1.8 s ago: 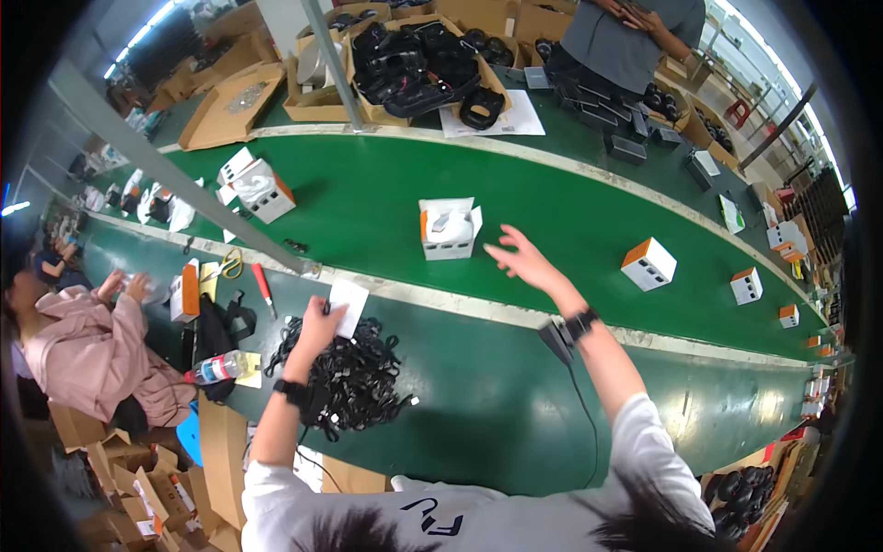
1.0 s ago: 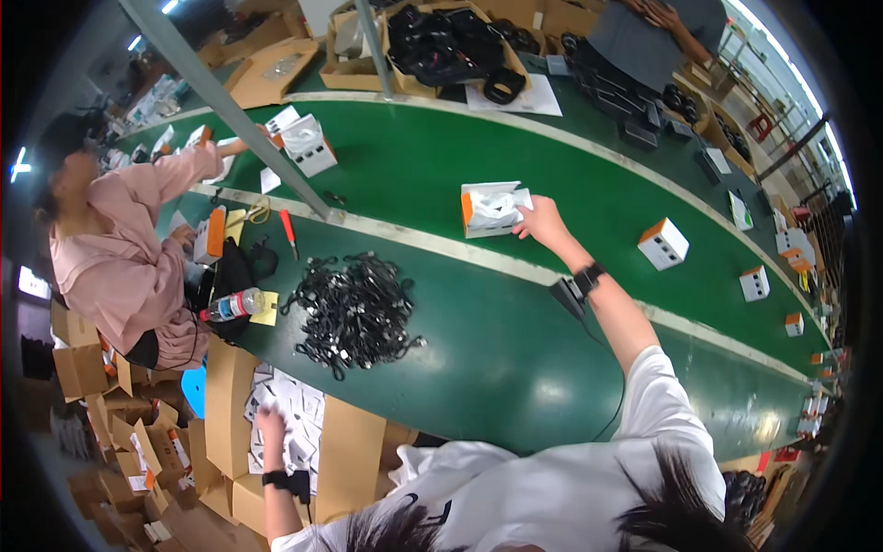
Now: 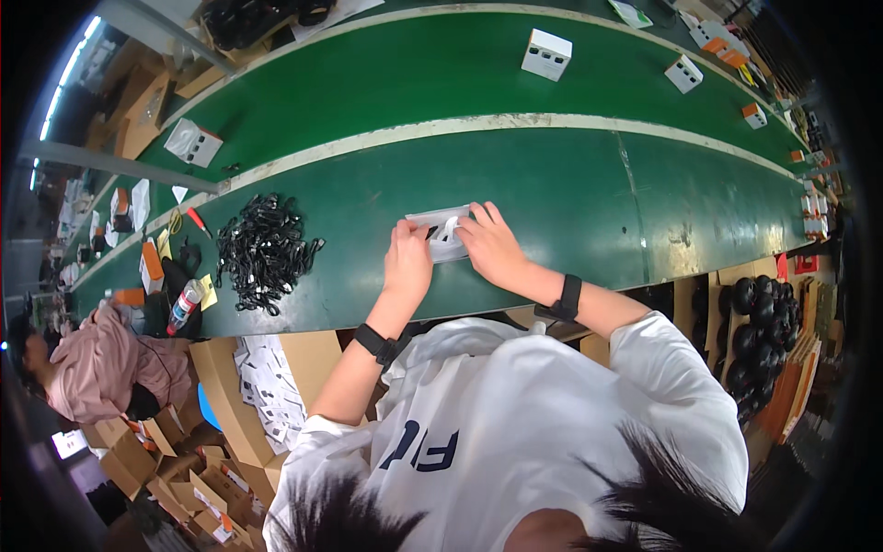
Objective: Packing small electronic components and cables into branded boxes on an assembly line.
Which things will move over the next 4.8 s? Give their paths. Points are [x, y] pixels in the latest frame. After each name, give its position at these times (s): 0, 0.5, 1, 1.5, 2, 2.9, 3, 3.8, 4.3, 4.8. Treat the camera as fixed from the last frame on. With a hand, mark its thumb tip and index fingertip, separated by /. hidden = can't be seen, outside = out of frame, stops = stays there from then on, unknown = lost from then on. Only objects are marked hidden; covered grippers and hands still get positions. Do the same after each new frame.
white and orange product box: [441, 233] [429, 231] [421, 234] [434, 231] [424, 230] [430, 232] [429, 232] [407, 143] [490, 47] [332, 2]
white and orange product box: [193, 142] [193, 142] [193, 142] [193, 142] [193, 142] [193, 142] [193, 142] [193, 142] [193, 142] [275, 124]
coiled black cable: [232, 170] [232, 170] [232, 170] [232, 170] [232, 170] [232, 170] [232, 170] [232, 170] [322, 158] [259, 114]
left hand: [423, 244]/[426, 231] [431, 239]/[423, 224] [423, 242]/[433, 228] [446, 250]/[448, 232] [430, 240]/[430, 227] [437, 262]/[443, 235] [438, 261]/[443, 233] [417, 196]/[390, 147] [305, 156]/[304, 140] [236, 113]/[234, 110]
right hand: [473, 244]/[462, 229] [456, 235]/[450, 233] [459, 243]/[453, 238] [471, 241]/[469, 218] [462, 246]/[459, 237] [463, 257]/[453, 236] [463, 258]/[452, 239] [466, 168]/[453, 132] [538, 72]/[538, 45] [284, 98]/[288, 84]

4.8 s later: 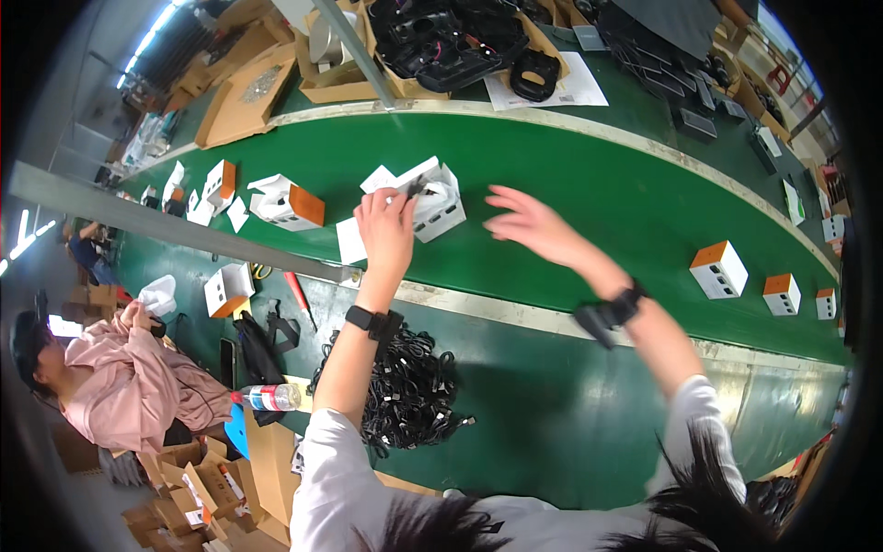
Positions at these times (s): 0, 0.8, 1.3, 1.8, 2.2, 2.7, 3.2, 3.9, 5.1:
white and orange product box: [432, 201] [434, 191] [455, 193] [471, 190] [491, 193] [506, 200] [525, 205] [544, 214] [583, 234]
coiled black cable: [421, 186] [457, 175] [458, 183] [472, 189] [490, 186] [513, 183] [527, 191] [537, 209] hidden
left hand: [409, 200]/[404, 193] [446, 203]/[452, 196] [456, 201]/[459, 196] [482, 208]/[477, 197] [495, 215]/[489, 197] [498, 196]/[499, 196] [524, 221]/[517, 202] [533, 244]/[532, 229] [558, 260]/[568, 240]
right hand: [496, 228]/[495, 191] [470, 183]/[468, 170] [472, 189]/[466, 183] [489, 194]/[485, 188] [507, 212]/[500, 194] [527, 205]/[516, 190] [541, 208]/[540, 194] [551, 223]/[567, 185] [592, 251]/[586, 233]

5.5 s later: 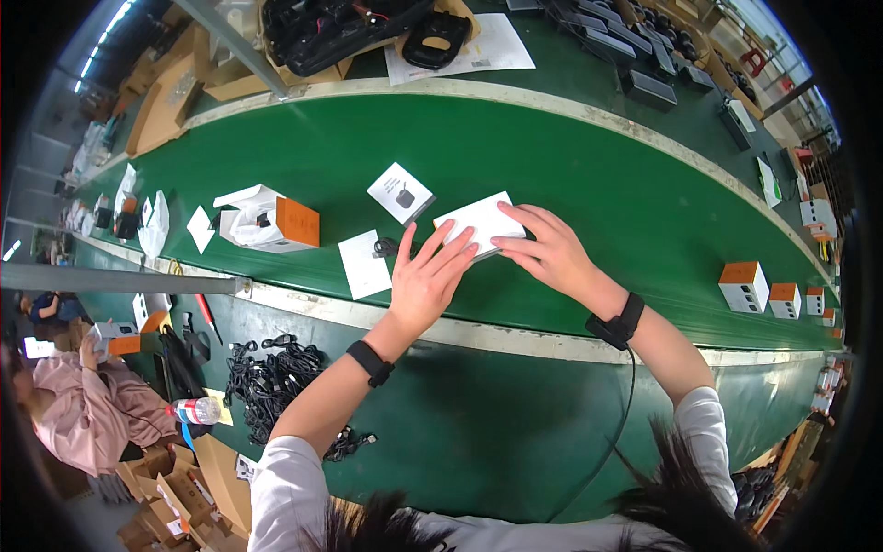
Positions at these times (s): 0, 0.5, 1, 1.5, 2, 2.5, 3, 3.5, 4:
white and orange product box: [480, 226] [503, 228] [626, 247] stops
white and orange product box: [272, 221] [272, 221] [272, 221] [272, 221] [272, 221] [272, 221] [272, 221] [272, 221] [378, 225]
white leaflet with product picture: [400, 193] [400, 193] [400, 193] [439, 199] [487, 224] [403, 351] [317, 468] [240, 480] hidden
white paper leaflet: [366, 264] [387, 261] [394, 270] [418, 270] [422, 275] [390, 369] [311, 478] [241, 485] hidden
coiled black cable: [386, 247] [386, 247] [386, 247] [386, 247] [386, 247] [386, 247] [386, 247] [500, 250] [427, 197]
left hand: [462, 264]/[472, 246] [399, 251]/[380, 226] [402, 276]/[375, 249] [422, 275]/[394, 247] [431, 271]/[411, 258] [388, 344]/[391, 331] [307, 468]/[303, 458] [250, 483]/[238, 482] [359, 245]/[342, 224]
right hand: [508, 256]/[497, 243] [525, 248]/[515, 193] [538, 237]/[532, 203] [445, 216]/[462, 193] [485, 237]/[499, 224] [414, 361]/[420, 344] [327, 491]/[315, 456] [505, 270]/[504, 252] [400, 231]/[410, 229]

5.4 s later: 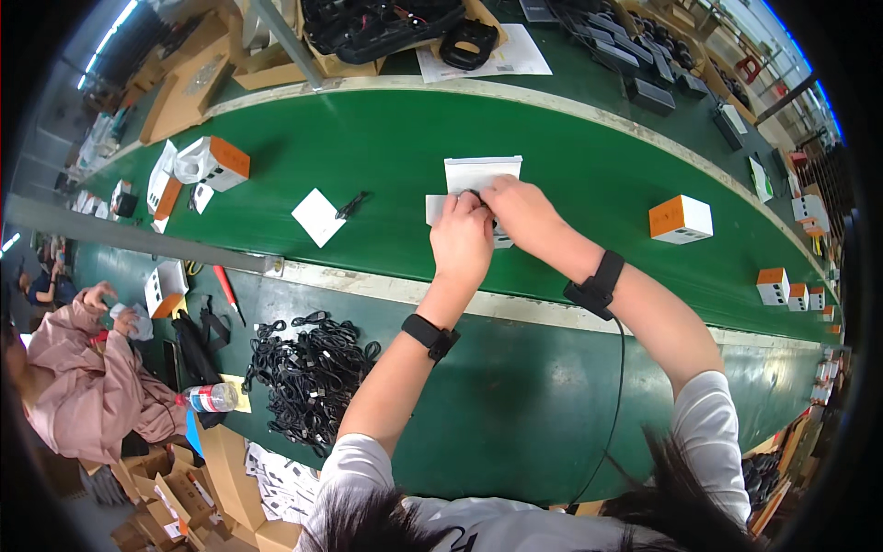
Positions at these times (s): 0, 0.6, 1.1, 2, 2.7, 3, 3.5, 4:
white and orange product box: [479, 203] [496, 210] [520, 214] [539, 222] [566, 241] [566, 239] [575, 245] [613, 214]
coiled black cable: [473, 197] [491, 204] [517, 210] [541, 221] hidden hidden hidden hidden
white paper leaflet: [319, 217] [319, 217] [319, 217] [319, 217] [319, 217] [319, 217] [319, 217] [366, 213]
coiled black cable: [352, 206] [352, 206] [352, 206] [352, 206] [352, 206] [352, 206] [352, 206] [415, 204]
left hand: [485, 217]/[485, 218] [499, 228]/[496, 205] [514, 241]/[507, 212] [522, 249]/[521, 241] [539, 262]/[549, 235] [541, 262]/[555, 237] [557, 276]/[569, 257] [457, 230]/[446, 207]
right hand: [497, 210]/[494, 202] [520, 223]/[508, 209] [537, 236]/[555, 199] [550, 233]/[563, 201] [569, 257]/[567, 230] [576, 256]/[572, 236] [585, 267]/[586, 244] [630, 235]/[633, 214]

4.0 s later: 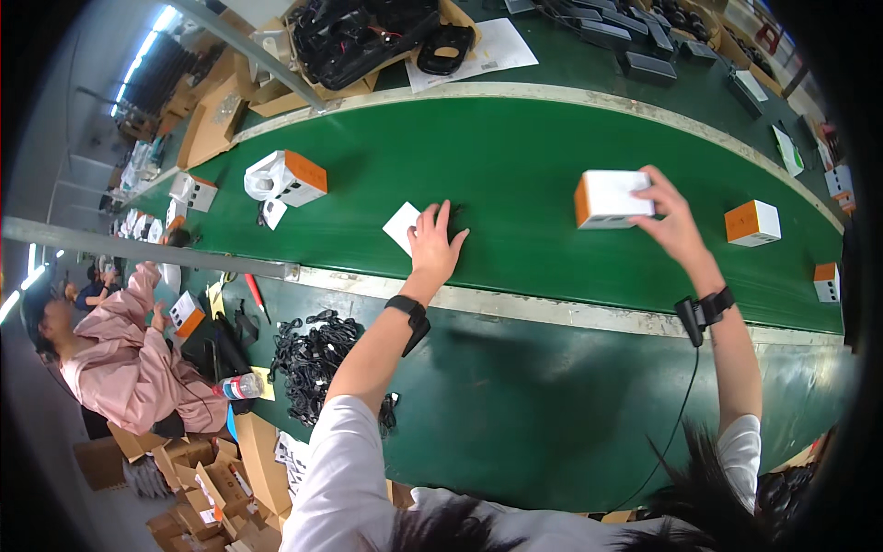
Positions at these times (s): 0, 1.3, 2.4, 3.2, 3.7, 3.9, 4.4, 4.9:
white and orange product box: [613, 199] [756, 218] stops
white and orange product box: [287, 179] [287, 179] [359, 168] [544, 399] [598, 467] [604, 473] [614, 479] [614, 462]
coiled black cable: [450, 215] hidden [554, 293] [527, 374] [578, 399] [572, 391] [610, 403] [580, 378]
left hand: [460, 231]/[448, 210] [250, 468]/[249, 461] [304, 163]/[319, 160] [475, 341]/[482, 333] [542, 436]/[530, 438] [554, 462]/[542, 461] [592, 462]/[581, 440] [595, 454]/[584, 420]
right hand: [635, 222]/[635, 197] [535, 268]/[524, 242] [570, 306]/[571, 297] [538, 473]/[533, 457] [592, 473]/[605, 461] [581, 466]/[592, 452] [617, 476]/[625, 466] [598, 457]/[609, 433]

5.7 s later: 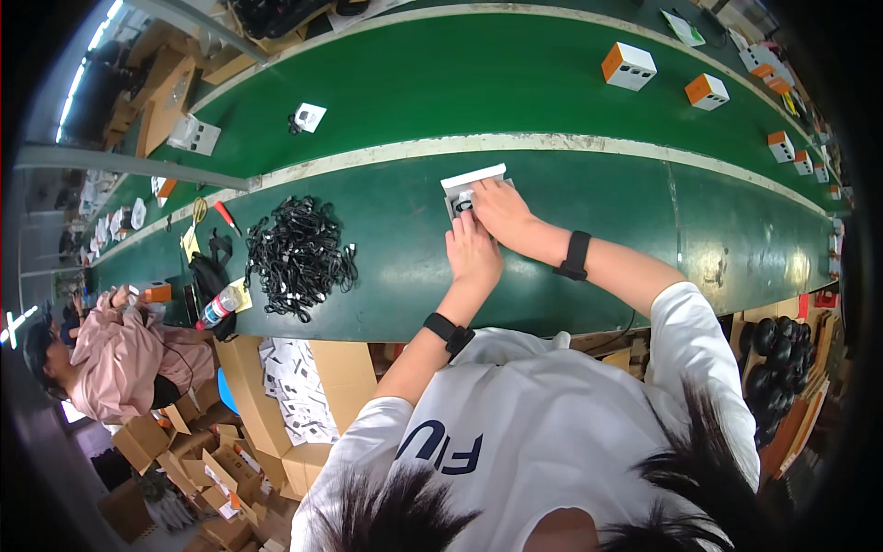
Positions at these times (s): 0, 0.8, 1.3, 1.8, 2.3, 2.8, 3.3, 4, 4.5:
white and orange product box: [476, 195] [476, 200] [475, 199] [478, 198] [477, 199] [559, 64] [617, 80] [637, 90] [602, 61]
white leaflet with product picture: [309, 117] [309, 117] [309, 117] [309, 117] [309, 117] [309, 117] [360, 86] [377, 84] [370, 97]
coiled black cable: [294, 124] [294, 124] [294, 124] [294, 124] [294, 124] [294, 124] [298, 46] [331, 33] [318, 63]
left hand: [490, 241]/[480, 216] [483, 233]/[465, 198] [458, 217]/[452, 207] [464, 227]/[465, 199] [471, 237]/[475, 209] [353, 115]/[330, 126] [376, 104]/[356, 105] [384, 102]/[361, 107] [368, 121]/[368, 124]
right hand: [483, 209]/[482, 200] [501, 214]/[503, 189] [495, 207]/[503, 181] [500, 222]/[492, 205] [497, 234]/[490, 204] [589, 88]/[593, 57] [639, 98]/[645, 72] [659, 108]/[665, 82] [518, 113]/[519, 99]

